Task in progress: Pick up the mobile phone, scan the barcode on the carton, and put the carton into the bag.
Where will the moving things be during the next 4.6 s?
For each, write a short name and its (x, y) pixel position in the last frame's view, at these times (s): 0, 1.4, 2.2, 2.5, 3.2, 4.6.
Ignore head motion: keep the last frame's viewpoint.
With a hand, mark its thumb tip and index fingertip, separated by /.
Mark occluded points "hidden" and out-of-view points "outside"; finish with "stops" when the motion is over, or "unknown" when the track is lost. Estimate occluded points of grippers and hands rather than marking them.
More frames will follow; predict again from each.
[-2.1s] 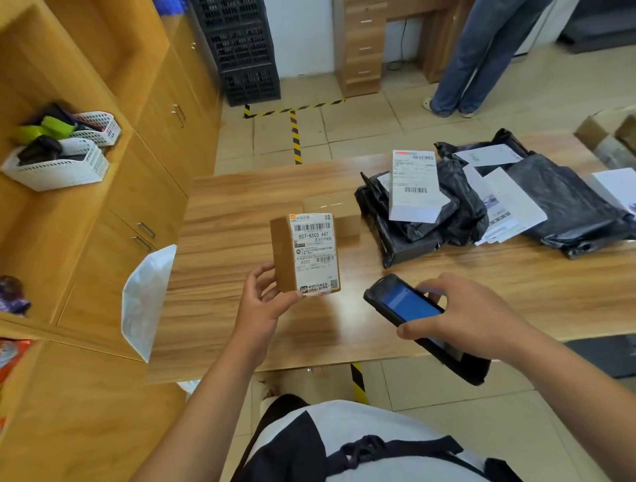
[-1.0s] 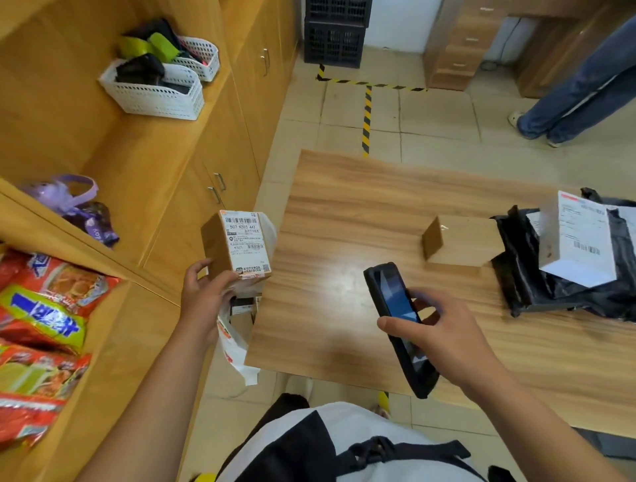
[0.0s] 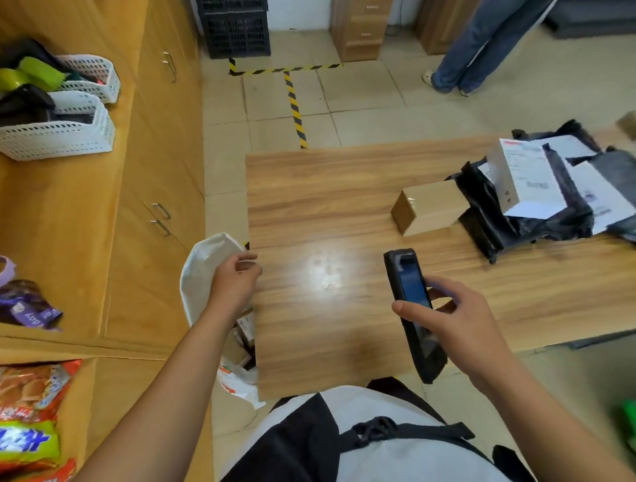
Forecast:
black handheld scanner phone: (415, 315) (597, 316) (584, 324) (628, 344) outside (634, 310)
small brown carton with label: (429, 208) (437, 267) (437, 297) (447, 290) (500, 307) (461, 263)
left hand: (256, 264)/(257, 254) (421, 300)/(432, 257) (454, 297)/(401, 285) (462, 256)/(423, 253) (507, 350)/(490, 288) (466, 285)/(437, 256)
right hand: (394, 307)/(418, 271) (595, 303)/(580, 290) (579, 312)/(568, 286) (635, 335)/(603, 303) (634, 333)/(624, 314) outside/(584, 282)

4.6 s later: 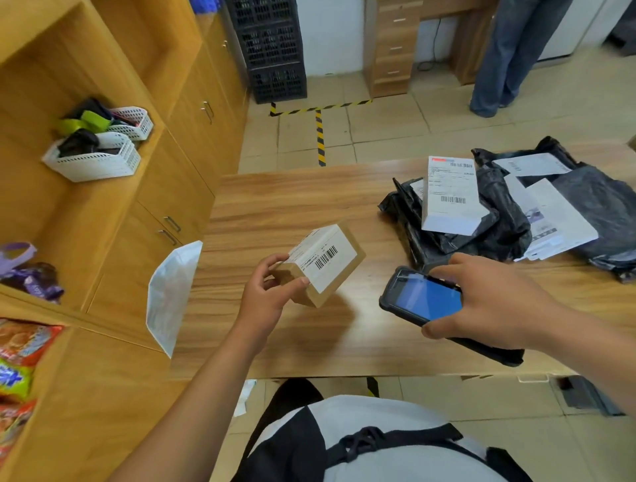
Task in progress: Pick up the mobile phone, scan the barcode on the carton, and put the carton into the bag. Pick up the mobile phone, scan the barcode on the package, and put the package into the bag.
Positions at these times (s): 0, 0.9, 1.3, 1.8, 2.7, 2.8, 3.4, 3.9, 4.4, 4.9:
black handheld scanner phone: (447, 314) (247, 281) (217, 284) (216, 293) (442, 330) (475, 339) (576, 365) (517, 326) (434, 315) (389, 307)
small brown carton with label: (320, 263) (156, 259) (146, 268) (155, 282) hidden hidden hidden hidden hidden hidden
white box with shipping label: (451, 194) (451, 194) (451, 194) (451, 194) (451, 194) (451, 194) (451, 187) (378, 230) (293, 288) (298, 293)
left hand: (305, 280)/(291, 254) (144, 272)/(132, 264) (135, 278)/(125, 275) (135, 276)/(127, 273) (346, 238)/(351, 227) (386, 236)/(386, 223) (480, 213)/(442, 177) (393, 261)/(375, 214) (316, 307)/(278, 273) (276, 278)/(257, 263)
right hand: (420, 332)/(427, 288) (215, 283)/(255, 252) (186, 280)/(235, 252) (200, 290)/(227, 264) (425, 306)/(459, 300) (457, 312)/(491, 310) (568, 339)/(578, 333) (497, 312)/(514, 296) (416, 304)/(431, 280) (366, 296)/(397, 275)

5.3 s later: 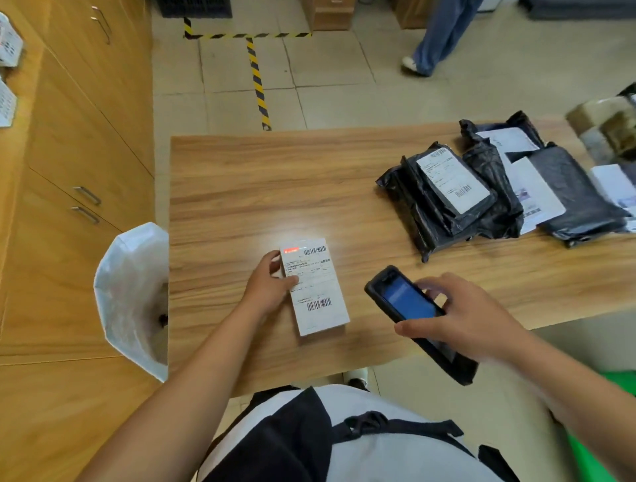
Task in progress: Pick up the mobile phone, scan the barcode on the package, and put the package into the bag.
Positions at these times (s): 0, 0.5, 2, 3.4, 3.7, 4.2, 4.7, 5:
black handheld scanner phone: (421, 323) (405, 369) (354, 313) (325, 311) (403, 299) (532, 310) (580, 313) (542, 292)
white box with shipping label: (314, 287) (311, 288) (290, 284) hidden hidden hidden hidden hidden
small black package with label: (450, 184) (450, 184) (450, 184) (450, 184) (450, 184) (450, 184) (455, 187) (402, 221)
left hand: (295, 282)/(283, 253) (290, 279)/(292, 250) (289, 324)/(271, 270) (161, 287)/(158, 276) (272, 242)/(276, 232) (434, 210)/(422, 211) (430, 195)/(433, 191) (375, 226)/(380, 221)
right hand: (391, 328)/(409, 289) (365, 369)/(393, 348) (336, 302)/(341, 288) (303, 308)/(319, 280) (392, 289)/(394, 268) (528, 293)/(521, 286) (590, 297)/(558, 284) (530, 277)/(528, 269)

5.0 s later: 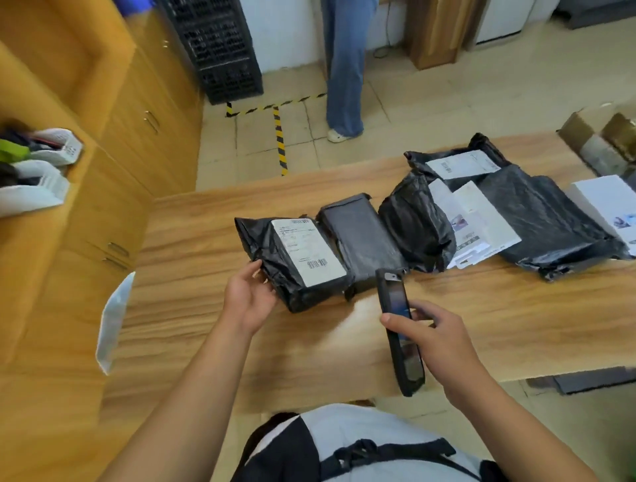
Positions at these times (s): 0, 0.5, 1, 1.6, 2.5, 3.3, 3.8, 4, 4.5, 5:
black handheld scanner phone: (400, 331) (329, 342) (315, 336) (275, 341) (240, 363) (157, 341) (123, 339) (129, 347) (206, 324) (401, 320)
small black package with label: (298, 258) (235, 342) (232, 337) (220, 303) (210, 293) (134, 296) (100, 310) (105, 331) hidden hidden
left hand: (264, 265)/(276, 260) (192, 359)/(196, 355) (253, 377)/(237, 310) (231, 341)/(228, 278) (187, 318)/(221, 289) (153, 319)/(128, 283) (104, 311)/(103, 307) (102, 317)/(100, 315) (165, 308)/(167, 295) (356, 266)/(350, 245)
right hand: (381, 314)/(391, 304) (305, 338)/(324, 301) (289, 325)/(318, 298) (252, 357)/(279, 329) (210, 370)/(250, 349) (126, 337)/(170, 314) (85, 336)/(147, 307) (87, 346)/(157, 312) (168, 316)/(231, 290) (377, 295)/(410, 291)

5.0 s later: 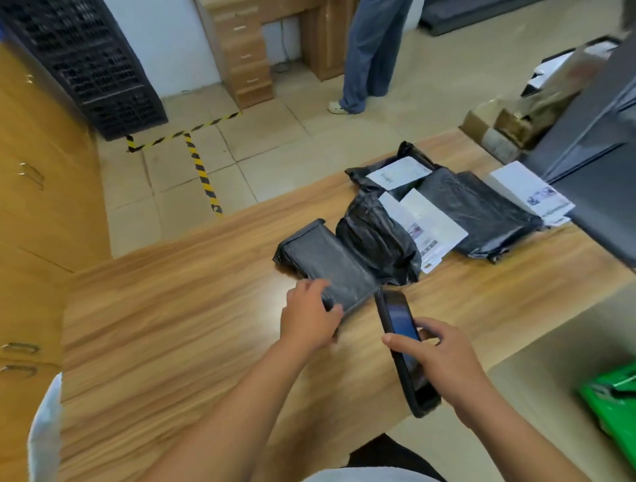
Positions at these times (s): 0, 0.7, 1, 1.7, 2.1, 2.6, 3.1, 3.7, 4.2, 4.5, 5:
black handheld scanner phone: (407, 352) (448, 340) (418, 330) (392, 343) (406, 340) (378, 364) (325, 377) (326, 415) (320, 436) (331, 434) (337, 412)
long black package with label: (326, 268) (322, 273) (314, 289) (278, 335) (283, 332) (257, 353) (253, 357) (254, 355) (255, 354) (254, 355) (257, 363)
left hand: (339, 301)/(326, 279) (367, 303)/(331, 274) (348, 325)/(313, 293) (265, 380)/(255, 369) (306, 365)/(273, 346) (245, 397)/(225, 384) (222, 382)/(194, 356) (263, 395)/(250, 326) (263, 397)/(252, 327) (262, 397)/(253, 327) (239, 400)/(262, 339)
right hand: (381, 335)/(403, 315) (433, 325)/(431, 311) (398, 322)/(400, 297) (371, 341)/(374, 315) (386, 335)/(384, 305) (355, 358)/(361, 325) (295, 384)/(311, 351) (287, 443)/(327, 392) (281, 458)/(323, 413) (294, 452)/(334, 413) (293, 425)/(335, 389)

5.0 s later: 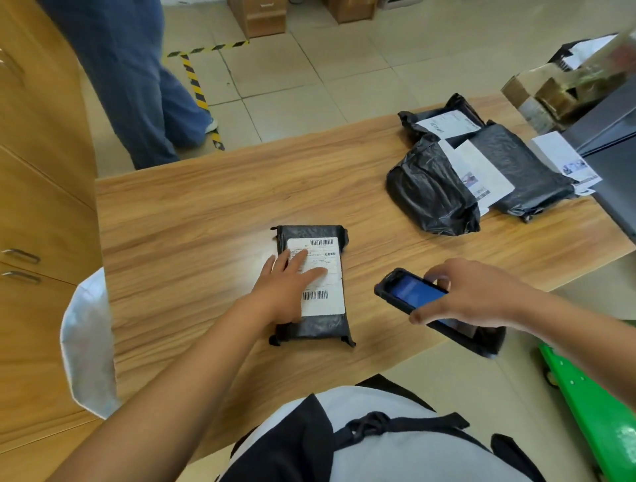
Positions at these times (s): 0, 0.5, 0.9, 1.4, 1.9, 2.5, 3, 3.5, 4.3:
black handheld scanner phone: (439, 312) (421, 292) (400, 283) (327, 307) (208, 363) (199, 397) (235, 379) (363, 316) (565, 288)
long black package with label: (312, 284) (317, 280) (319, 286) (168, 329) (54, 372) (58, 373) (107, 386) hidden hidden
left hand: (300, 314)/(321, 262) (345, 317)/(300, 275) (338, 333)/(292, 291) (201, 363)/(148, 350) (46, 386)/(60, 384) (81, 373)/(66, 387) (90, 388)/(83, 371) (222, 278)/(209, 251) (480, 205)/(449, 197)
right hand: (406, 317)/(423, 299) (391, 289)/(407, 272) (376, 282)/(384, 268) (310, 315)/(301, 281) (181, 365)/(190, 339) (165, 395)/(198, 345) (206, 378)/(237, 332) (350, 307)/(359, 279) (557, 272)/(551, 265)

